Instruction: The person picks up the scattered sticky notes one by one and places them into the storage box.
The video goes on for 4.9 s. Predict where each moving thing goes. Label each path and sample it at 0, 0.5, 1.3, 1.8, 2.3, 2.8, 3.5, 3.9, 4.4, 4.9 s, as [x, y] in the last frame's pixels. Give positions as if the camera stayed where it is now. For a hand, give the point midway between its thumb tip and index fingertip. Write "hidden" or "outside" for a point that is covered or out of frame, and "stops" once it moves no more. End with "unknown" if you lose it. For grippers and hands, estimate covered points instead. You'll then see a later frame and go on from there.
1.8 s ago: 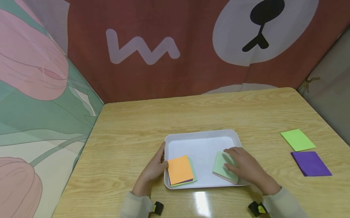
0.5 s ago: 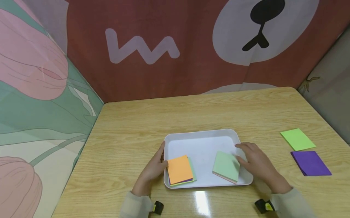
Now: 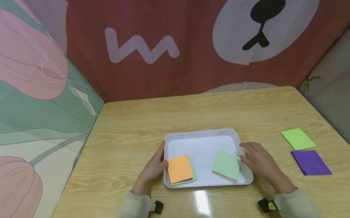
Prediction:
right hand: [242, 151] [246, 151] [250, 151] [255, 151] [257, 151] [261, 151] [267, 153] [270, 153] [275, 152] [280, 153]

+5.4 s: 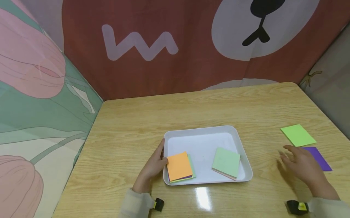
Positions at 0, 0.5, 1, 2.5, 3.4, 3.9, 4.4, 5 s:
right hand: [284, 152] [288, 153] [292, 153] [302, 156] [308, 157] stops

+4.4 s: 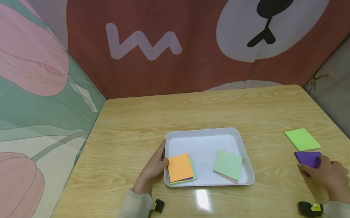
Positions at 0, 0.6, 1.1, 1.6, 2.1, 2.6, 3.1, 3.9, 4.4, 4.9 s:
purple sticky note pad: [314, 164] [313, 165] [311, 167] [310, 168] [307, 168] [304, 166] [300, 165] [293, 162] [288, 159] [284, 157]
right hand: [314, 159] [315, 161] [309, 159] [310, 163] [306, 163] [301, 160] [299, 158] [292, 154] [286, 152] [283, 151]

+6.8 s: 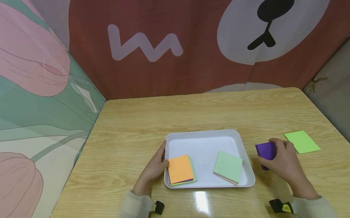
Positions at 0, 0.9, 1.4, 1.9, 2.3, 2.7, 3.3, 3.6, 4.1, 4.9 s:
purple sticky note pad: [271, 156] [265, 156] [260, 157] [260, 157] [257, 158] [253, 157] [249, 155] [244, 157] [235, 160] [231, 163]
right hand: [267, 150] [262, 151] [256, 151] [255, 152] [253, 153] [249, 155] [244, 155] [239, 157] [231, 161] [226, 164]

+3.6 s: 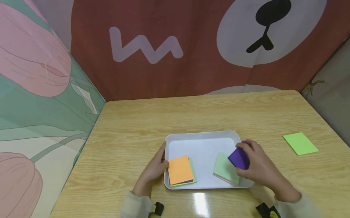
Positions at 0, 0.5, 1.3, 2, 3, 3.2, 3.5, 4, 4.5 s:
purple sticky note pad: [243, 157] [235, 161] [231, 164] [228, 167] stops
right hand: [238, 158] [231, 162] [226, 165] [224, 168] stops

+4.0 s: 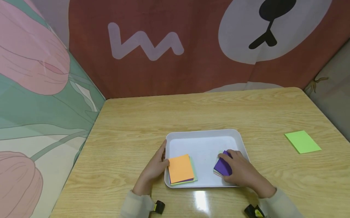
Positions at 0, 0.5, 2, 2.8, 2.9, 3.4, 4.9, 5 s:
right hand: [223, 167] [223, 166] [228, 160] [234, 154] [235, 154] [243, 152] [256, 148] [257, 148]

